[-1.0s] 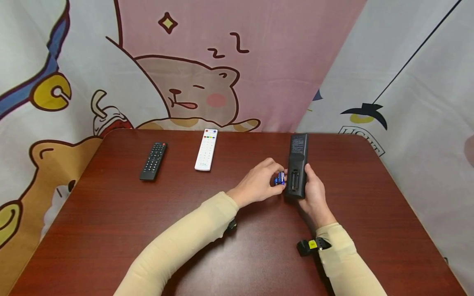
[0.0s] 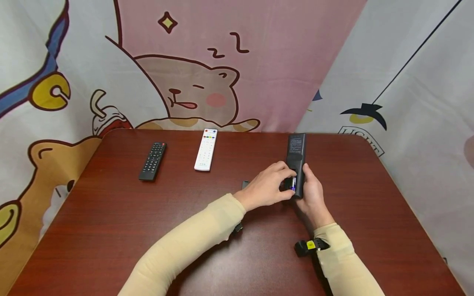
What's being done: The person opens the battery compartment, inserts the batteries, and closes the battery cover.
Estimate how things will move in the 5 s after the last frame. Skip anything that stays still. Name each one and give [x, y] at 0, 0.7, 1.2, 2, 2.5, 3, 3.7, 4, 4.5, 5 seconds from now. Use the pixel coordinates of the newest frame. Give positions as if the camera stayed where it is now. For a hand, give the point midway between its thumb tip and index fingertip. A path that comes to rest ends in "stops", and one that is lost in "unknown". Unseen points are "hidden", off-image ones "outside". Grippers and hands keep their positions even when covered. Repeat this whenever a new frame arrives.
large black remote control: [295, 164] [296, 164] [296, 164] [295, 165] [295, 164] [293, 165] [299, 165] [303, 164] stops
blue battery: [293, 183] [294, 183] [294, 181] [295, 180] [294, 180] [293, 180] [298, 181] [302, 181] stops
left hand: [301, 183] [302, 184] [300, 184] [299, 185] [299, 187] [298, 187] [297, 185] [294, 183] [290, 181] [290, 181]
right hand: [304, 161] [304, 161] [304, 160] [303, 162] [303, 162] [301, 165] [308, 163] [311, 162] [313, 162] [315, 161]

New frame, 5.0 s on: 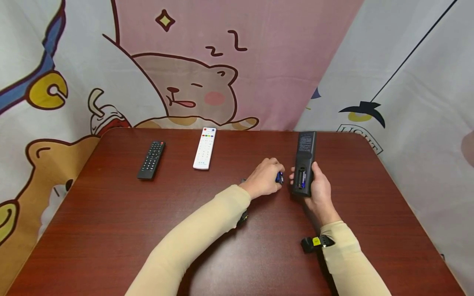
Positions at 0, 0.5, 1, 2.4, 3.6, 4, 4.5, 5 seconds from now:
left hand: [288, 179] [290, 179] [291, 180] [294, 181] [297, 177] [300, 177] stops

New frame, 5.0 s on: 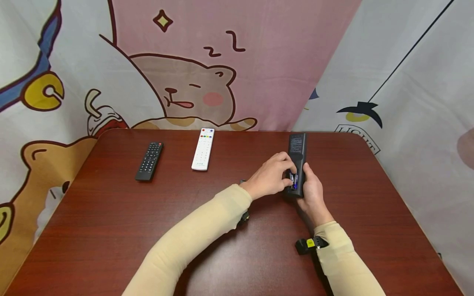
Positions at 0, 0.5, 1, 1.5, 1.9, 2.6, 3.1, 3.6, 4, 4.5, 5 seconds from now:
blue battery: [296, 182] [296, 181] [298, 181] [300, 180] [301, 180] [302, 179] stops
blue battery: [292, 178] [292, 179] [294, 178] [296, 179] [298, 180] [299, 180] stops
left hand: [301, 178] [299, 178] [303, 178] [304, 178] [306, 179] [305, 181] [293, 178] [274, 173] [264, 174] [256, 179] [252, 185]
right hand: [305, 162] [305, 161] [307, 161] [310, 160] [312, 160] stops

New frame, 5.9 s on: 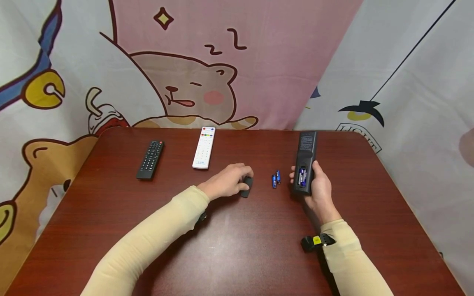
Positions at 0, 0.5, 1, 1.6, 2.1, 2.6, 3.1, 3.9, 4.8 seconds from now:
large black remote control: [305, 162] [304, 162] [302, 163] [299, 163] [298, 163] stops
black battery cover: [247, 187] [251, 186] [259, 184] [272, 182] [281, 181] [285, 180] [290, 179] stops
left hand: [256, 184] [261, 181] [269, 179] [281, 176] [290, 174] [294, 174] [299, 172] stops
right hand: [315, 158] [313, 159] [311, 159] [308, 159] stops

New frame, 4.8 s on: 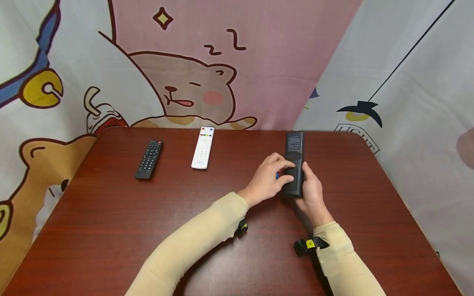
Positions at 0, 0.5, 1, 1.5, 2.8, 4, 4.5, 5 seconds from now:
large black remote control: [294, 163] [295, 163] [296, 163] [297, 163] [298, 164] [313, 163] [316, 161] [319, 162]
left hand: [300, 172] [300, 172] [301, 171] [302, 172] [288, 166] [252, 154] [238, 148] [225, 144]
right hand: [304, 160] [304, 160] [305, 159] [306, 159] [308, 160] [323, 162] [327, 163] [329, 165]

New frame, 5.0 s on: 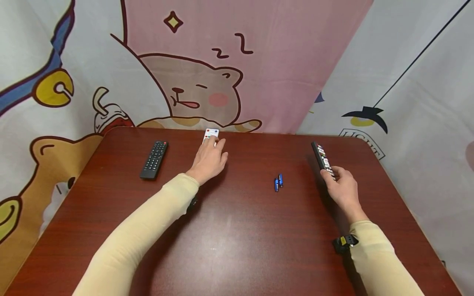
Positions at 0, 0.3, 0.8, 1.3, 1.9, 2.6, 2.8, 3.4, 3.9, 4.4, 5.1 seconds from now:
white remote control: [210, 137] [210, 137] [210, 137] [210, 137] [211, 142] [212, 143] [213, 143] [219, 145] [222, 146] [231, 148] [237, 155]
left hand: [230, 146] [226, 145] [220, 146] [218, 147] [214, 147] [215, 143] [215, 142] [219, 142] [222, 142] [225, 145] [233, 149]
right hand: [334, 170] [336, 170] [334, 173] [333, 177] [332, 177] [333, 175] [332, 175] [329, 171] [322, 171] [316, 171] [297, 169]

